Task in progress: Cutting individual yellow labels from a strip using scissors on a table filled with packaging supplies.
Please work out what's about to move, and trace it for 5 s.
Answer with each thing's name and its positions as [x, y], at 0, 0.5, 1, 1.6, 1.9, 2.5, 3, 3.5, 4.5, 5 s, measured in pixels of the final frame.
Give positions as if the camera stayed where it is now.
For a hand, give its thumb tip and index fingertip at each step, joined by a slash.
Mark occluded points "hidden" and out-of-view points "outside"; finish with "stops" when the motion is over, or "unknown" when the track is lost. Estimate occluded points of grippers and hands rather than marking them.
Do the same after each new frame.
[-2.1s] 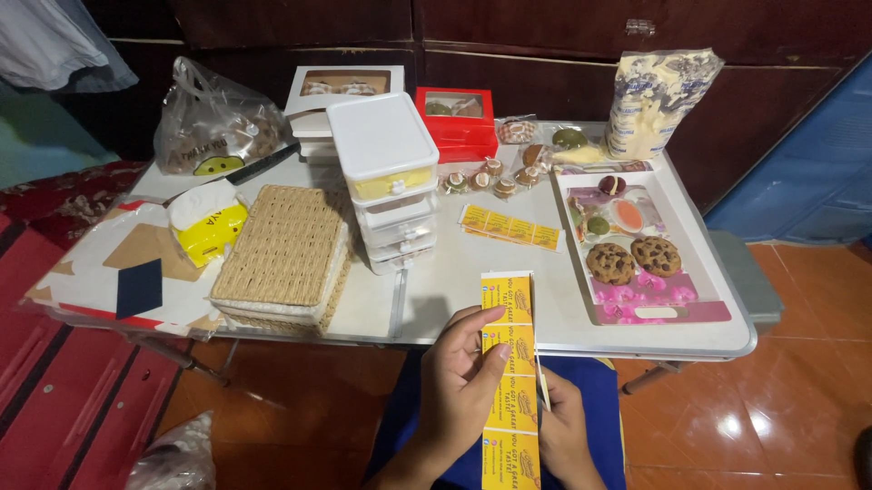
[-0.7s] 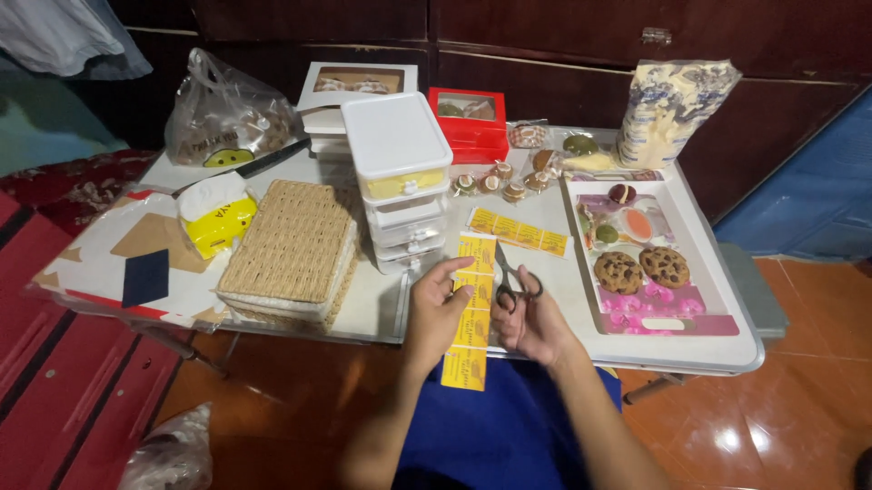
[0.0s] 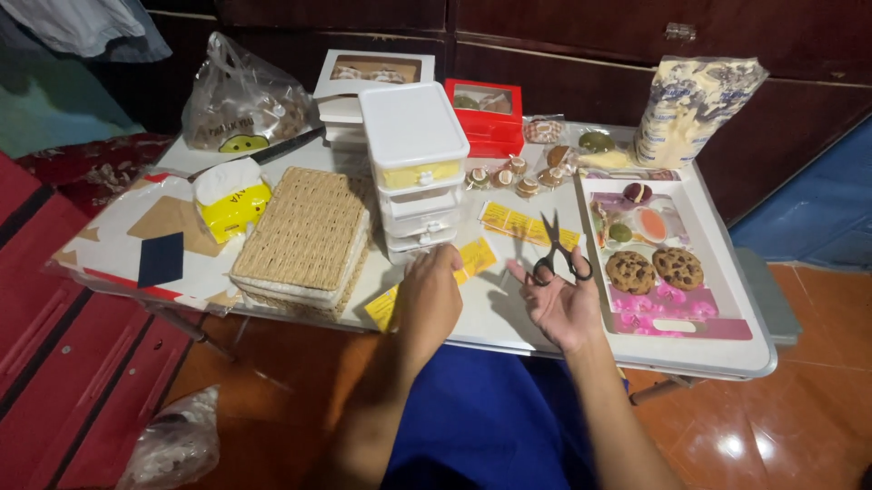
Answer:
yellow label strip: [431, 283] [428, 300] [430, 323] [469, 283] [473, 264] [453, 278] [442, 296] [446, 344] [460, 263] [457, 273]
black-handled scissors: [557, 250] [544, 251] [552, 254] [536, 333] [583, 326] [549, 352] [540, 359] [544, 374] [532, 272] [530, 295]
left hand: [446, 277]/[457, 270] [450, 293]/[461, 291] [474, 301]/[478, 313] [488, 296]/[525, 303] [504, 272]/[514, 273] [499, 285]/[501, 282] [503, 304]/[510, 300] [518, 341]/[529, 339] [514, 242]/[515, 251] [513, 268]/[520, 274]
right hand: [576, 249]/[546, 278] [584, 254]/[523, 273] [602, 266]/[530, 277] [598, 336]/[543, 401] [642, 345]/[574, 390] [540, 379]/[529, 385] [539, 400]/[527, 404] [538, 420]/[529, 416] [521, 288]/[514, 286] [524, 317]/[518, 334]

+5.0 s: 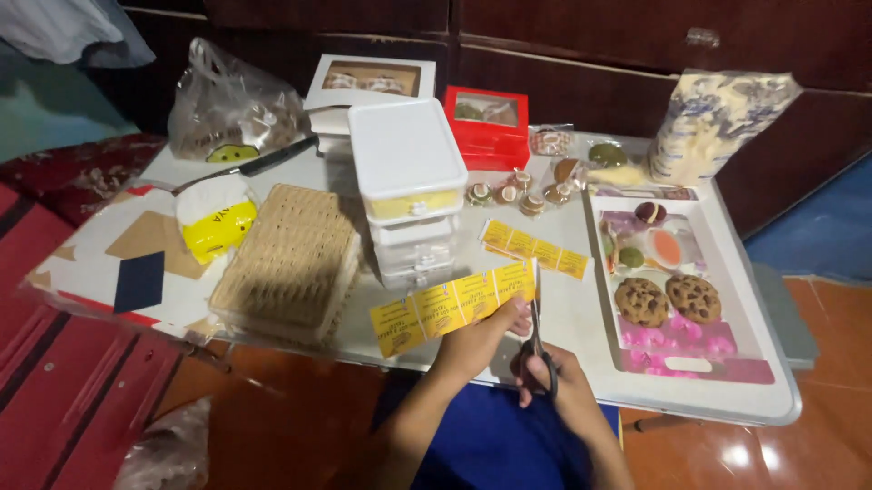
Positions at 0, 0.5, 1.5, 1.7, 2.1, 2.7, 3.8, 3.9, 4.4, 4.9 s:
yellow label strip: [456, 305] [473, 329] [459, 314] [459, 318] [457, 320] [454, 314] [451, 309] stops
black-handled scissors: [535, 333] [558, 365] [555, 356] [556, 358] [553, 360] [551, 364] [547, 362] [546, 362] [543, 361] [538, 359]
left hand: [517, 303]/[526, 308] [543, 326]/[552, 333] [533, 310]/[542, 319] [533, 312]/[544, 322] [534, 315]/[543, 318] [529, 312]/[541, 317] [527, 310]/[536, 320] [527, 310]/[537, 324] [523, 311]/[530, 321] [520, 310]/[527, 318]
right hand: [529, 359]/[522, 374] [543, 398]/[540, 409] [548, 397]/[538, 401] [551, 400]/[540, 403] [547, 400]/[536, 406] [537, 393]/[533, 405] [532, 389]/[532, 407] [531, 389]/[533, 409] [530, 386]/[533, 412] [525, 373]/[529, 402]

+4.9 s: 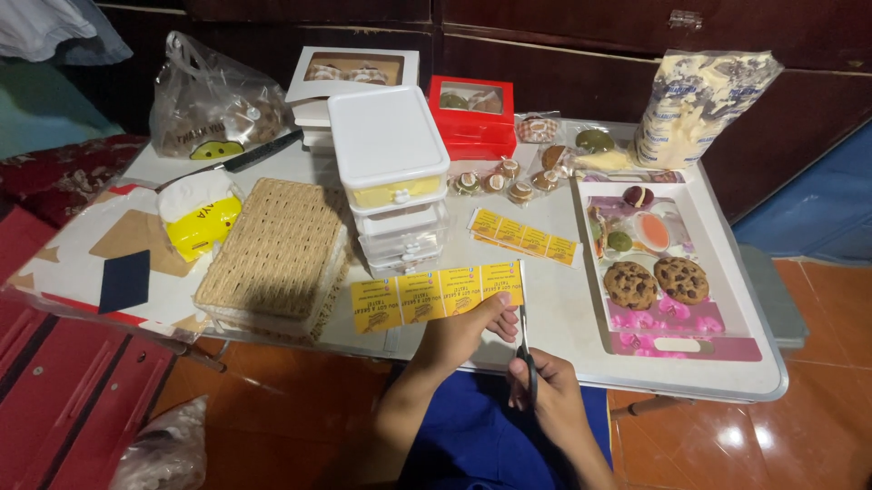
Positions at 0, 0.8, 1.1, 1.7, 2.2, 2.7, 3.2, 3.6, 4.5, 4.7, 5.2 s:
yellow label strip: [439, 294] [438, 310] [438, 315] [436, 285] [465, 297] [467, 300] [468, 297] [467, 299] stops
black-handled scissors: [525, 344] [552, 277] [550, 277] [536, 340] [519, 351] stops
left hand: [505, 296]/[513, 305] [487, 309]/[482, 322] [492, 317]/[486, 332] [460, 281]/[469, 308] [487, 295]/[499, 306] [489, 295]/[498, 310] [487, 294]/[497, 309] [491, 296]/[499, 313] stops
right hand: [512, 358]/[517, 387] [564, 282]/[540, 324] [560, 282]/[537, 320] [532, 355]/[518, 368] [518, 388]/[508, 398] [513, 381]/[505, 393] [510, 377]/[503, 391] [513, 380]/[510, 399] stops

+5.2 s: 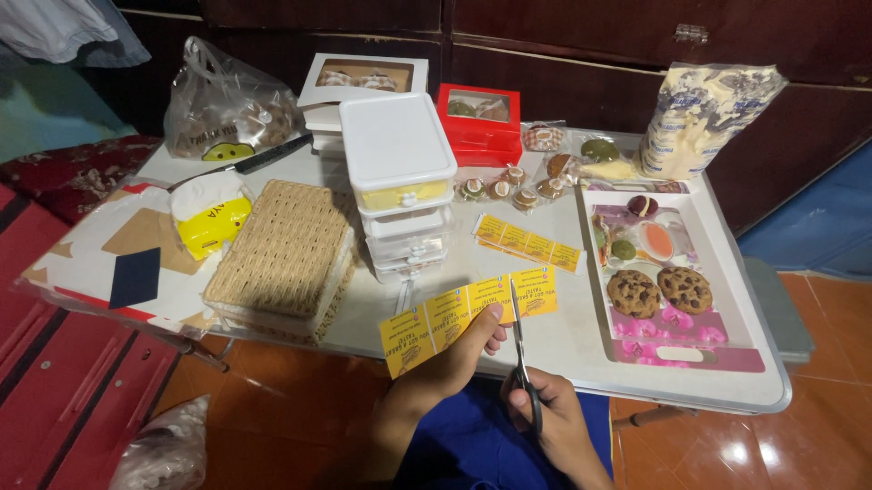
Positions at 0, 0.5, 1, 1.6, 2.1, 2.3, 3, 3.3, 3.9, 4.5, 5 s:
yellow label strip: [467, 310] [467, 308] [458, 312] [452, 297] [417, 295] [426, 297] [471, 283] [478, 290] [412, 318] [411, 321] [433, 298]
black-handled scissors: [520, 358] [521, 357] [523, 353] [510, 340] [520, 341] [548, 330] [550, 278] [560, 285] [579, 271] [483, 167] [571, 303]
single yellow label: hidden hidden [510, 302] [510, 302] [510, 302] [510, 302] [510, 302] [509, 302] [499, 272] [411, 227] [411, 227]
left hand: [494, 307]/[504, 326] [494, 305]/[505, 326] [499, 306]/[512, 319] [480, 309]/[489, 323] [454, 295]/[465, 289] [461, 298]/[466, 298] [492, 289]/[502, 297] [488, 292]/[501, 303] [446, 309]/[462, 296] [446, 319]/[441, 327] [476, 308]/[473, 302]
right hand: [512, 390]/[511, 409] [513, 388]/[512, 409] [515, 379]/[515, 404] [506, 341]/[515, 382] [533, 352]/[526, 397] [552, 335]/[539, 369] [538, 278]/[528, 309] [550, 282]/[534, 314] [554, 290]/[547, 314] [467, 183]/[455, 212] [554, 334]/[543, 342]

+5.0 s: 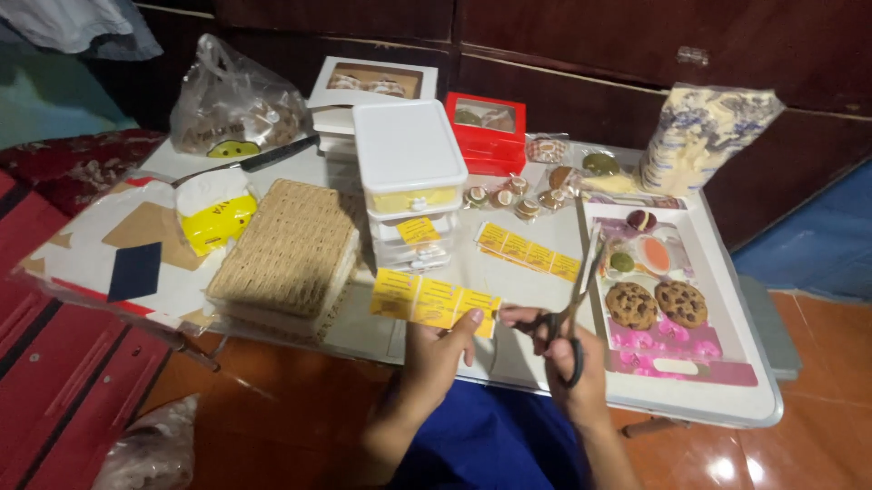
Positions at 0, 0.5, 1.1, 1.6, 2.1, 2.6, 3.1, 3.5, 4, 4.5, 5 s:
yellow label strip: [436, 302] [447, 310] [461, 318] [464, 322] [461, 319] [459, 318] [459, 318] [463, 318] [465, 317] [457, 316] [462, 324]
black-handled scissors: [574, 310] [546, 346] [523, 359] [524, 360] [528, 364] [527, 366] [527, 367] [527, 366] [527, 366] [535, 336] [561, 297]
left hand: [478, 313]/[475, 307] [487, 301]/[492, 332] [502, 308]/[502, 337] [505, 311]/[509, 323] [505, 311]/[506, 339] [505, 311]/[509, 324] [506, 312]/[510, 322] [507, 315]/[508, 336] [508, 317]/[510, 333] [493, 312]/[495, 329] [487, 328]/[489, 334]
right hand: [556, 340]/[544, 348] [532, 365]/[525, 379] [521, 389]/[512, 406] [521, 391]/[514, 409] [520, 394]/[513, 410] [516, 392]/[514, 409] [516, 393]/[513, 410] [517, 390]/[513, 410] [516, 386]/[511, 409] [547, 344]/[529, 387] [574, 303]/[552, 338]

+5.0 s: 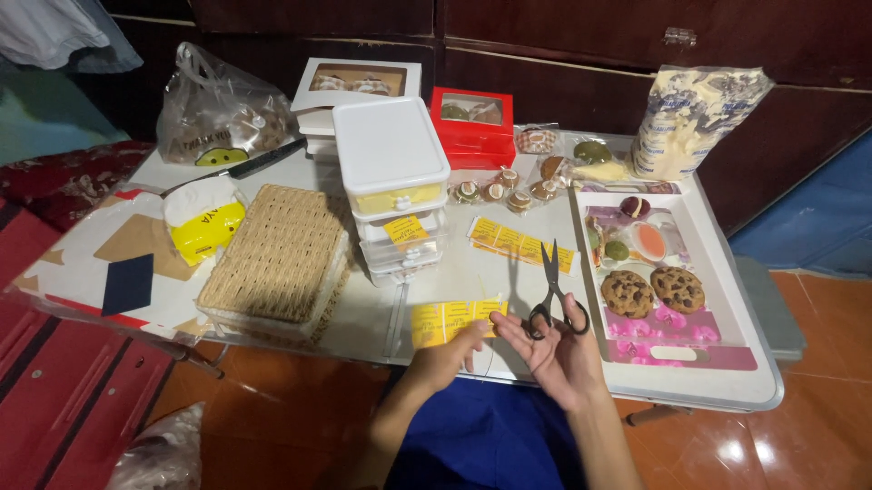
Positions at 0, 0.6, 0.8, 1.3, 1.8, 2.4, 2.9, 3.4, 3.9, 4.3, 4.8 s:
yellow label strip: [458, 321] [454, 310] [460, 317] [466, 283] [489, 292] stops
black-handled scissors: [555, 290] [563, 311] [566, 297] [518, 353] [519, 350] [524, 355] stops
left hand: [482, 323]/[485, 329] [468, 308]/[467, 285] [473, 320]/[473, 299] [463, 288]/[470, 298] [487, 297]/[488, 328] [493, 305]/[492, 343] [494, 304]/[495, 338] stops
right hand: [568, 295]/[548, 332] [584, 324]/[546, 360] [587, 310]/[552, 345] [507, 375]/[504, 380] [514, 380]/[505, 390] [519, 391]/[512, 396] [517, 389]/[512, 396] [517, 386]/[516, 398] stops

